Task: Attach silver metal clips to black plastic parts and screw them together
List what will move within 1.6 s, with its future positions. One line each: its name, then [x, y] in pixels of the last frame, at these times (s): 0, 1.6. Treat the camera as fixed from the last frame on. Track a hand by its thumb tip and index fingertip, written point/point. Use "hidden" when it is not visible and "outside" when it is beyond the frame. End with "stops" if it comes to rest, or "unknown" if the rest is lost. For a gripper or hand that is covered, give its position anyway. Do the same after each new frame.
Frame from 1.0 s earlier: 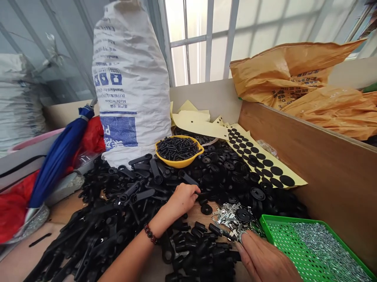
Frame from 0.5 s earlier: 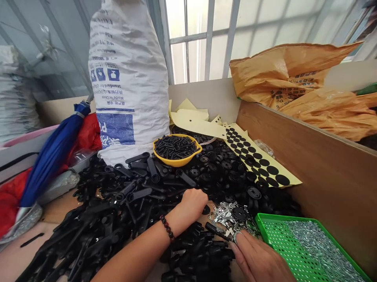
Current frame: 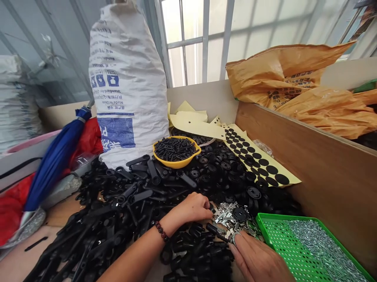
left hand: [208, 211]/[207, 213] outside
right hand: [236, 245]/[235, 257] [244, 281]/outside

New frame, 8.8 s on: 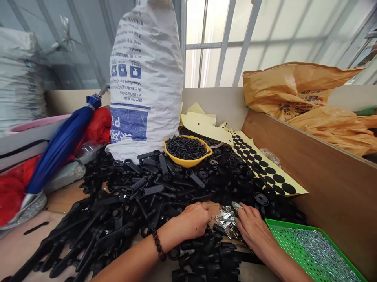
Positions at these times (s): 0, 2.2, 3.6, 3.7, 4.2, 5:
bunch of black plastic lever arms: [162, 208] [162, 208] [162, 208] [162, 208] [162, 225] [162, 208]
left hand: [205, 221]/[207, 225] [214, 233]/[213, 231] [91, 256]/[103, 245] [97, 255]/[109, 241] [148, 257]/[151, 219] [167, 244]/[164, 211]

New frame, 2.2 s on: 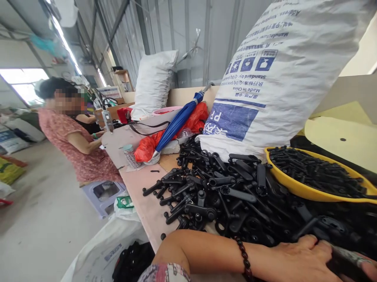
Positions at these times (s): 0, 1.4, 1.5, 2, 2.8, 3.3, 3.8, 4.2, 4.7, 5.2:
bunch of black plastic lever arms: [259, 223] [259, 223] [259, 223] [248, 223] [249, 206] [253, 200] [282, 190] [300, 194] [323, 197] [322, 200]
left hand: outside [186, 200]/[192, 198] [190, 203]/[197, 199] [223, 236]/[234, 209] [247, 243]/[252, 211] [244, 231]/[254, 209] [290, 228]/[295, 210] [322, 234]/[323, 218] [354, 228]/[346, 222] [344, 230]/[350, 235]

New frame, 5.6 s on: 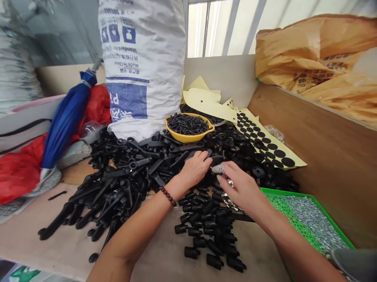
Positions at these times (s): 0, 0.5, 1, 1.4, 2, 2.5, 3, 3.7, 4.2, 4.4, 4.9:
black plastic disc: hidden hidden hidden hidden hidden hidden [234, 194] [231, 203] [228, 205] [228, 206] [234, 214]
silver metal clip: hidden hidden hidden hidden hidden hidden [245, 196] [244, 199] [242, 203] [241, 205] [237, 203]
left hand: [207, 164]/[210, 165] [216, 187]/[219, 184] [221, 197]/[224, 198] [229, 195]/[229, 199] [221, 181]/[222, 183] [220, 179]/[224, 182] [235, 189]/[231, 186] [238, 198]/[240, 193] [236, 197]/[233, 194] [234, 197]/[231, 193] [236, 203]/[235, 195]
right hand: [221, 175]/[218, 178] [240, 210]/[241, 215] [242, 207]/[239, 210] [244, 199]/[242, 205] [246, 190]/[246, 201] [247, 189]/[249, 202] [256, 197]/[251, 205] [260, 204]/[254, 212] [257, 206]/[251, 215] [256, 209]/[250, 216] [253, 206]/[244, 211]

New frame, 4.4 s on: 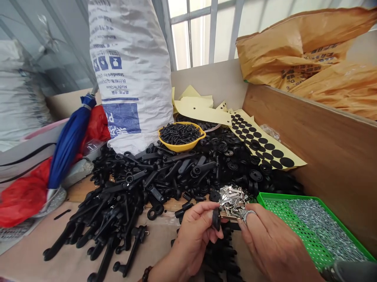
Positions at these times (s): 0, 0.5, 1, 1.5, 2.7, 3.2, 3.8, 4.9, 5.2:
black plastic disc: [216, 219] [221, 229] [217, 216] [213, 212] [219, 229] [220, 228] [221, 227] [212, 221] [220, 225]
silver metal clip: [230, 218] [226, 216] [232, 206] [228, 211] [224, 244] [229, 234] [234, 224] [224, 228] [222, 230]
left hand: [220, 210]/[220, 205] [220, 218]/[223, 207] [217, 210]/[213, 206] [215, 207]/[211, 200] [220, 211]/[221, 213] [228, 225]/[239, 213] [222, 224]/[220, 215] [220, 231]/[211, 217] [223, 231]/[221, 220]
right hand: [244, 222]/[240, 230] [241, 220]/[233, 224] [244, 214]/[242, 227] [239, 218]/[234, 226] [243, 250]/[229, 225] [249, 250]/[240, 219] [247, 229]/[240, 231] [236, 238]/[231, 245] [233, 230]/[229, 242]

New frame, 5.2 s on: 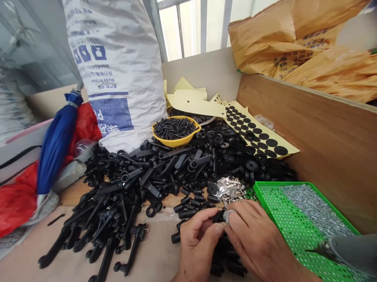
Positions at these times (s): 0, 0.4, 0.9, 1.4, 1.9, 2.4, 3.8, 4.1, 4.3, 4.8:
black plastic disc: [219, 218] [219, 225] [240, 239] [250, 261] outside outside hidden outside outside [261, 281]
silver metal clip: [221, 223] [218, 226] [239, 238] [248, 259] outside hidden hidden outside outside [248, 281]
black cylindrical plastic peg: [190, 260] [190, 260] [190, 260] [190, 260] [190, 260] [190, 260] [190, 260] [194, 265] [193, 266] [226, 277]
left hand: [222, 224]/[219, 213] [221, 221]/[223, 213] [240, 243]/[238, 224] [249, 268]/[243, 242] outside outside outside [188, 276]/[195, 265] [192, 273]/[198, 272] [224, 266]/[223, 271]
right hand: [231, 222]/[228, 234] [241, 229]/[231, 219] [253, 239]/[241, 238] [267, 259]/[257, 264] outside outside unknown

